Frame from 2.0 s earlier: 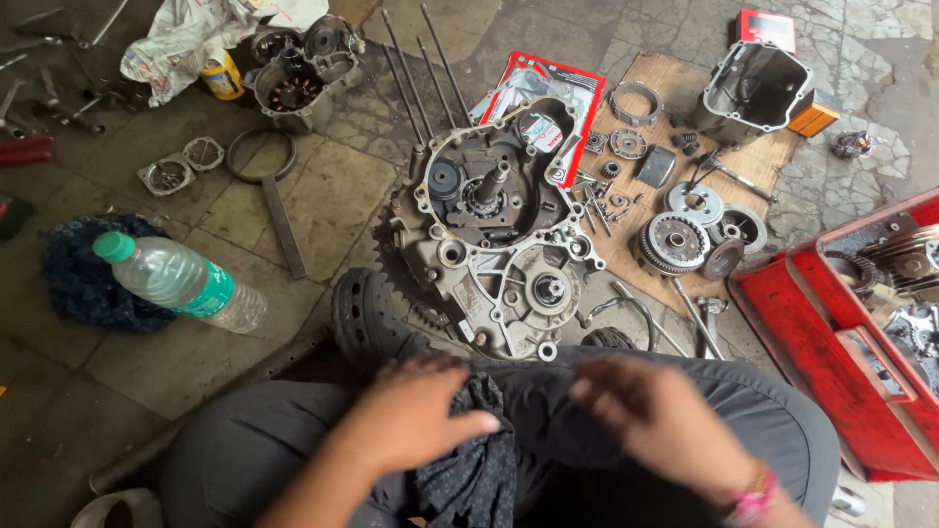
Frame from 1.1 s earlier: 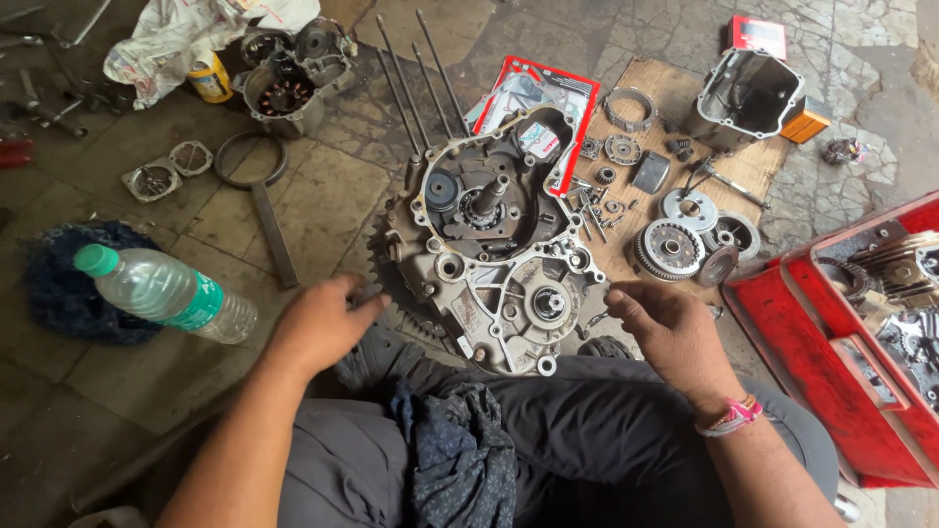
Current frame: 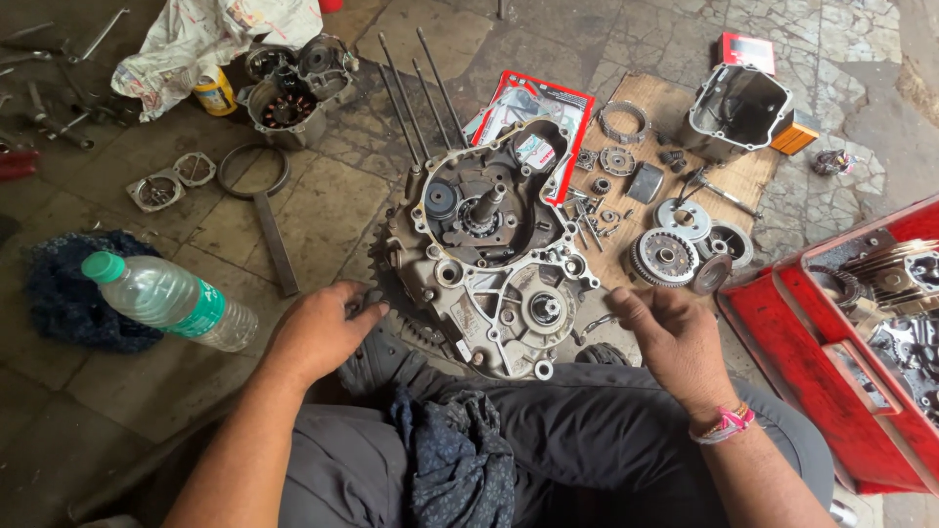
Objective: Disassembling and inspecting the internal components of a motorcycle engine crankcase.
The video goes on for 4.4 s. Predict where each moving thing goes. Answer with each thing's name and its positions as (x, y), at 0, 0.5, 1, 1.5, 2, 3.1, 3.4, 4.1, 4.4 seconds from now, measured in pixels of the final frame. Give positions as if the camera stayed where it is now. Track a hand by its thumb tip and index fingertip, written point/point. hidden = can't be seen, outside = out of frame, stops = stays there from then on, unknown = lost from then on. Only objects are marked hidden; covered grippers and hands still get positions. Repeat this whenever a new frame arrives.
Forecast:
left hand: (383, 309)/(364, 291) (383, 308)/(365, 288) (382, 297)/(360, 275) (510, 205)/(510, 165) (520, 204)/(500, 186) (506, 205)/(497, 176) stops
right hand: (619, 298)/(618, 304) (544, 326)/(552, 292) (552, 323)/(551, 293) (570, 318)/(582, 291) (576, 315)/(581, 295) (638, 111)/(613, 104) (674, 105)/(614, 111) (656, 210)/(643, 198) (617, 276)/(617, 249)

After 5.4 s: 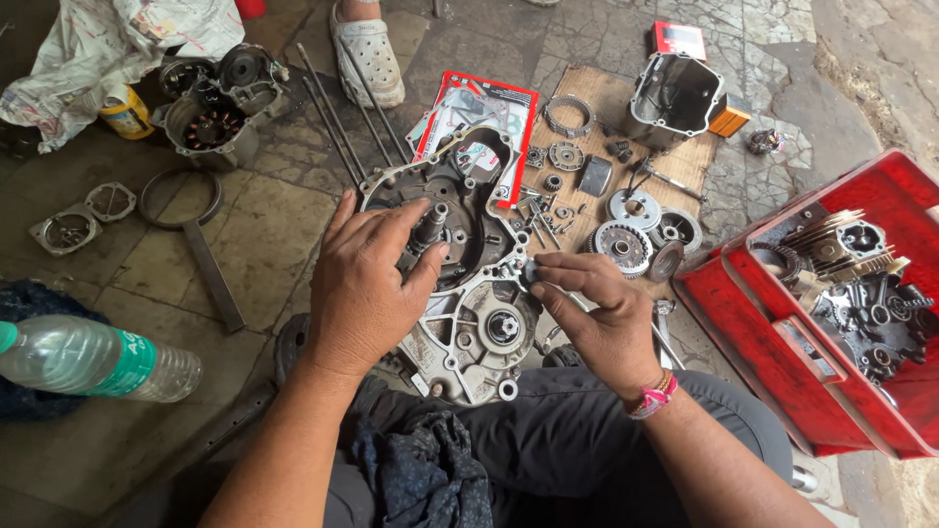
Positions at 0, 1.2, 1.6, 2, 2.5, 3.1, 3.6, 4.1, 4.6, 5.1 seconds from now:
steel T-handle wrench: (665, 345) hidden hidden hidden hidden hidden (671, 324) (661, 317) (636, 333) (610, 343)
left hand: (441, 247)/(425, 201) (442, 246)/(425, 202) (441, 246)/(424, 202) (443, 245)/(425, 203) (443, 253)/(426, 205) (542, 269)/(538, 243) (546, 282)/(535, 257) stops
right hand: (539, 295)/(540, 275) (528, 296)/(530, 270) (525, 292)/(523, 269) (530, 282)/(532, 267) (523, 283)/(528, 274) (566, 271)/(541, 258) (731, 348)/(727, 349) (665, 377)/(671, 369) (651, 379)/(664, 365) (654, 358)/(668, 350)

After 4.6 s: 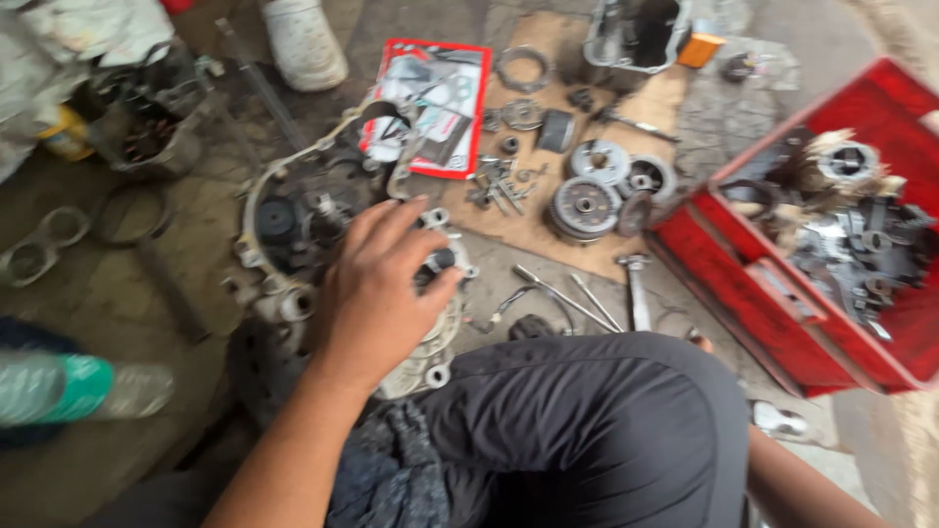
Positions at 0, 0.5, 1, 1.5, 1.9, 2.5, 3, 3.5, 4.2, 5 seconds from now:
metal hammer: (638, 293) (640, 288) (700, 286) (593, 287) (545, 289) (500, 294) (516, 289) (508, 297) (545, 300) (512, 297)
steel T-handle wrench: (597, 304) (570, 317) (570, 317) hidden hidden hidden hidden hidden hidden hidden
left hand: (455, 272)/(440, 246) (451, 272)/(435, 246) (437, 265)/(425, 231) (435, 269)/(419, 248) (430, 268)/(416, 253) (426, 268)/(414, 252) (430, 272)/(419, 254) (433, 273)/(425, 243) (447, 281)/(444, 258) (441, 285)/(445, 253)
right hand: (626, 346)/(641, 330) (630, 325)/(645, 314) (666, 327)/(672, 328) (639, 379)/(621, 300) (552, 374)/(558, 299) (520, 363)/(514, 293) (541, 364)/(536, 297) (529, 373)/(527, 301) (556, 369)/(556, 304) (532, 375)/(530, 304)

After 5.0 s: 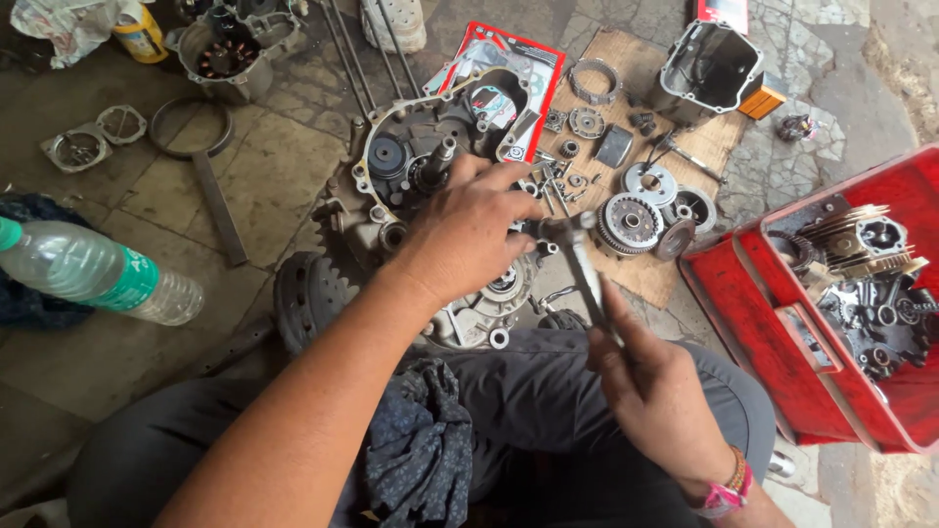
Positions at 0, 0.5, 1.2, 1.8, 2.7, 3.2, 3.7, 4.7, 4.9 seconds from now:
metal hammer: (585, 274) (585, 273) (603, 282) (580, 274) (626, 261) (573, 268) (571, 270) (612, 266) (588, 269)
left hand: (527, 246)/(539, 217) (527, 241)/(532, 214) (524, 246)/(539, 225) (523, 246)/(534, 193) (509, 245)/(528, 196) (517, 240)/(525, 197) (505, 234)/(524, 196) (498, 231)/(518, 194) (500, 228)/(520, 197)
right hand: (595, 348)/(603, 283) (591, 340)/(600, 277) (609, 346)/(616, 290) (589, 341)/(598, 277) (626, 338)/(647, 272) (583, 331)/(592, 274) (584, 333)/(592, 267) (611, 335)/(630, 264) (606, 355)/(601, 290)

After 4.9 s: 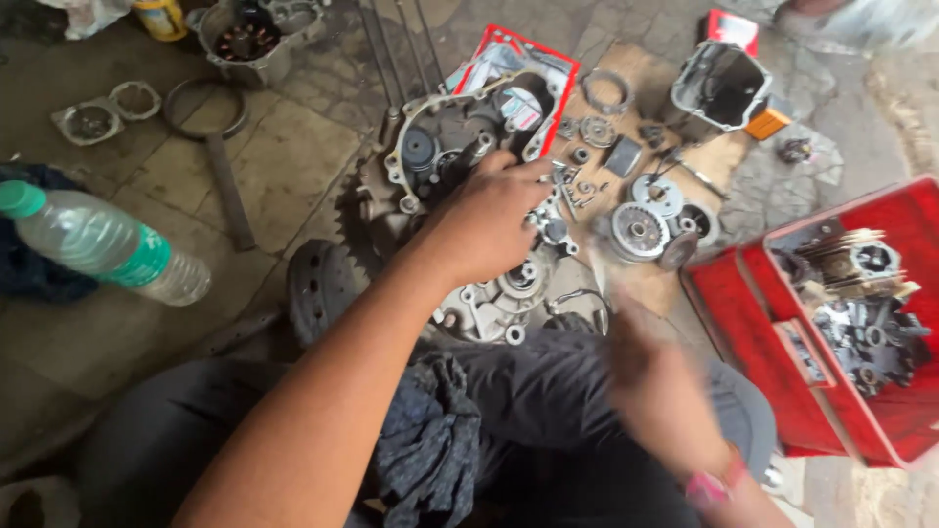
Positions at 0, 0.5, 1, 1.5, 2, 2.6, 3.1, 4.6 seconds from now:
metal hammer: (606, 271) (606, 270) (658, 261) (665, 260) (589, 267) (614, 242) (672, 246) (634, 262)
right hand: (618, 357)/(618, 292) (608, 324)/(616, 264) (644, 330)/(665, 264) (619, 325)/(641, 260) (590, 327)/(606, 266) (610, 320)/(627, 262) (644, 313)/(680, 255) (632, 326)/(652, 266)

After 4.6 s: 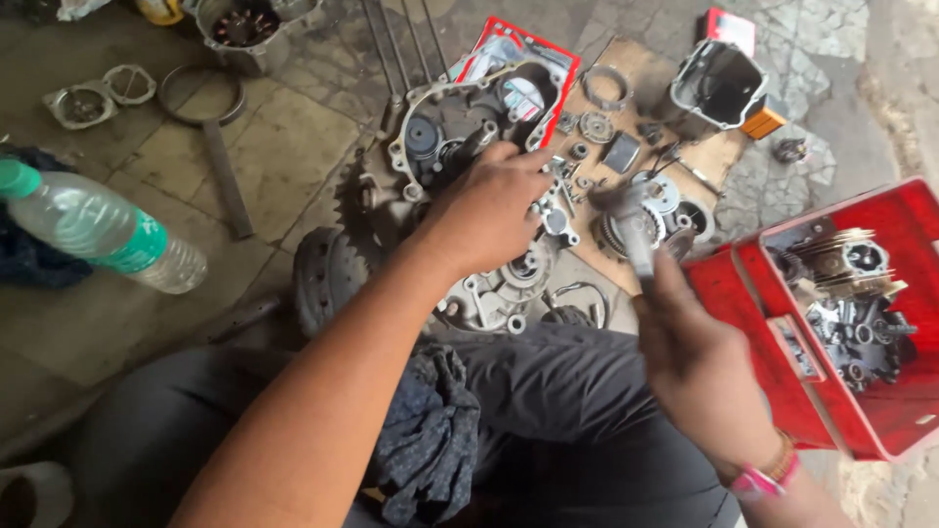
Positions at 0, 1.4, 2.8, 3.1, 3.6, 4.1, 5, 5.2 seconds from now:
engine crankcase with studs: (472, 199) (472, 199) (472, 199) (472, 199) (472, 199) (485, 194) (502, 201) (508, 213)
metal hammer: (640, 252) (603, 255) (725, 271) (678, 332) stops
left hand: (532, 216)/(547, 189) (536, 211)/(545, 188) (531, 220)/(559, 174) (531, 217)/(563, 165) (269, 144)/(251, 128) (378, 43)/(383, 61) (440, 37)/(453, 65) (439, 30)/(448, 63)
right hand: (637, 317)/(657, 257) (619, 315)/(628, 271) (739, 315)/(732, 311) (717, 380)/(721, 376) (749, 297)/(747, 293) (594, 245)/(551, 250) (579, 280)/(541, 289) (595, 299)/(556, 309)

